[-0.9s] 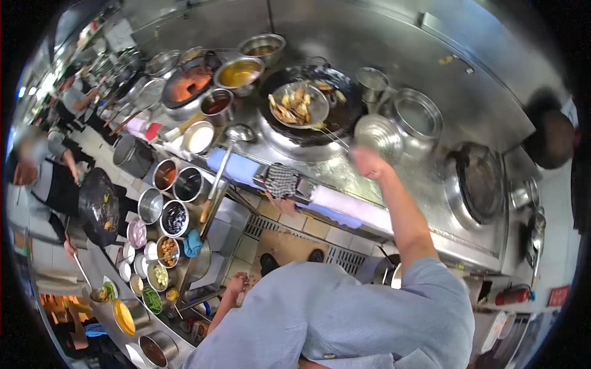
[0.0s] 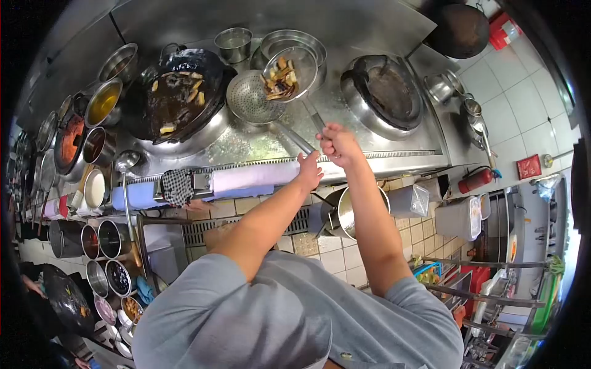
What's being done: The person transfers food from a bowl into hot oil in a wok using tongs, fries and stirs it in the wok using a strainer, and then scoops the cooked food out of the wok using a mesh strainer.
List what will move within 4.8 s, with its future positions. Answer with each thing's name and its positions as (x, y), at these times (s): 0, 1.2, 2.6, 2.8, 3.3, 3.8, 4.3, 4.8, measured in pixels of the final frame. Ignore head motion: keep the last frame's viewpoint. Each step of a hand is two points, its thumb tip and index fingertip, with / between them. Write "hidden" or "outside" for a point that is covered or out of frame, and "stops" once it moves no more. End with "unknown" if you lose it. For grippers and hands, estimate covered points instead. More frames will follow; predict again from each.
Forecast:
wire mesh strainer: (290, 75) (163, 49) (145, 111) (168, 78) (244, 88) (216, 93) (169, 85) (140, 113)
fried eggplant pieces: (281, 79) (248, 114) stops
left hand: (318, 152)/(308, 154) (195, 312)/(190, 310) (191, 291)/(193, 290) (176, 277)/(177, 275) outside (155, 363)/(147, 356) (188, 267)/(188, 255) (204, 308)/(202, 310)
right hand: (324, 131)/(326, 126) (238, 41)/(233, 37) (217, 130)/(213, 129) (248, 123)/(244, 121) (307, 148)/(309, 135) (302, 145)/(304, 131) (228, 121)/(229, 110) (194, 144)/(192, 138)

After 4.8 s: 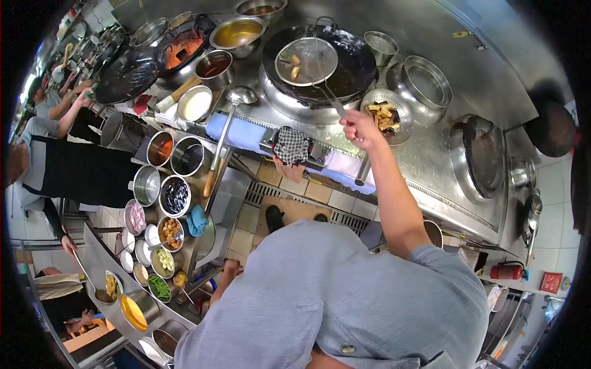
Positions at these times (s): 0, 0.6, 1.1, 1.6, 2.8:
wire mesh strainer: (307, 62) (429, 86) (446, 44) (427, 26) (469, 220)
perforated steel colander with handle: (386, 117) (386, 117) (389, 118) (389, 114) (404, 129)
fried eggplant pieces: (383, 117) (383, 117) (388, 118) (388, 113) (404, 133)
left hand: (241, 264)/(237, 265) (314, 197)/(316, 199) (373, 162)/(375, 174) (381, 149)/(379, 151) (368, 164)/(362, 163)
right hand: (347, 119)/(346, 113) (435, 176)/(436, 167) (450, 112)/(452, 107) (431, 100)/(434, 94) (397, 258)/(401, 251)

